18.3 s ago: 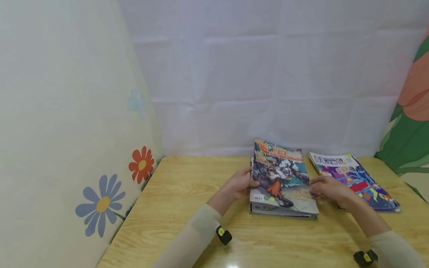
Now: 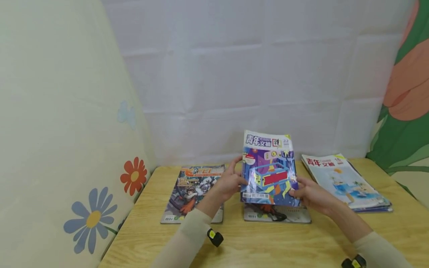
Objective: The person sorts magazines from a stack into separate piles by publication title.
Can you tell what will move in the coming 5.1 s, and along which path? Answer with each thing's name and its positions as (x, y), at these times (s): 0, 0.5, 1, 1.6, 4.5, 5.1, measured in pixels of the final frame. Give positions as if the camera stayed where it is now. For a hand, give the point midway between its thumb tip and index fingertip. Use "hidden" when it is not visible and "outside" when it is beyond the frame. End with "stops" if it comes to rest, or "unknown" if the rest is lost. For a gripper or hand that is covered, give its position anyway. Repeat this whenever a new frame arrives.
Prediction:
purple illustrated magazine: (270, 169) (270, 168) (271, 170) (289, 170) (343, 181) (343, 181)
left hand: (231, 168) (231, 169) (234, 171) (250, 171) (303, 180) (290, 172)
right hand: (273, 181) (276, 179) (279, 180) (297, 181) (358, 179) (350, 169)

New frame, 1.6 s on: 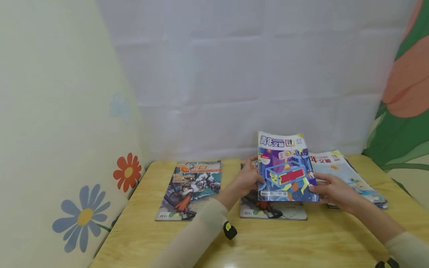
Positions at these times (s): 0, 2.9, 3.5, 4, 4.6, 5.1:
purple illustrated magazine: (286, 167) (339, 179) stops
left hand: (247, 168) (299, 177) (287, 169) (266, 165) (237, 169) (231, 171)
right hand: (294, 178) (354, 176) (347, 167) (321, 159) (295, 165) (287, 171)

